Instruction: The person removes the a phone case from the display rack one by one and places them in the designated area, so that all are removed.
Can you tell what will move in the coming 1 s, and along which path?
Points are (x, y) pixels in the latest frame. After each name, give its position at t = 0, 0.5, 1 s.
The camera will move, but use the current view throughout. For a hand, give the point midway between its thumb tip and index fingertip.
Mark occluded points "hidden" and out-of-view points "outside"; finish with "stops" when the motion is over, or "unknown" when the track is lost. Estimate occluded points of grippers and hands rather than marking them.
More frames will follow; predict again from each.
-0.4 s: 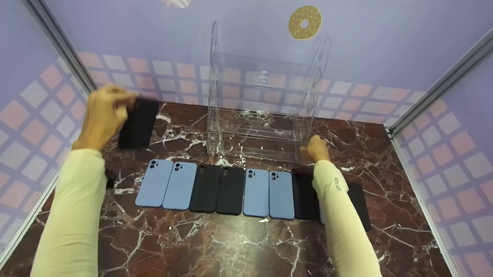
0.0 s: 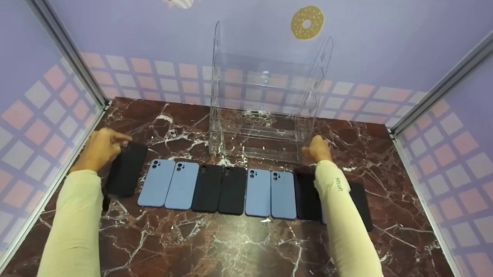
black phone case: (127, 169) (130, 180) (133, 180)
left hand: (123, 140) (130, 151) (132, 153)

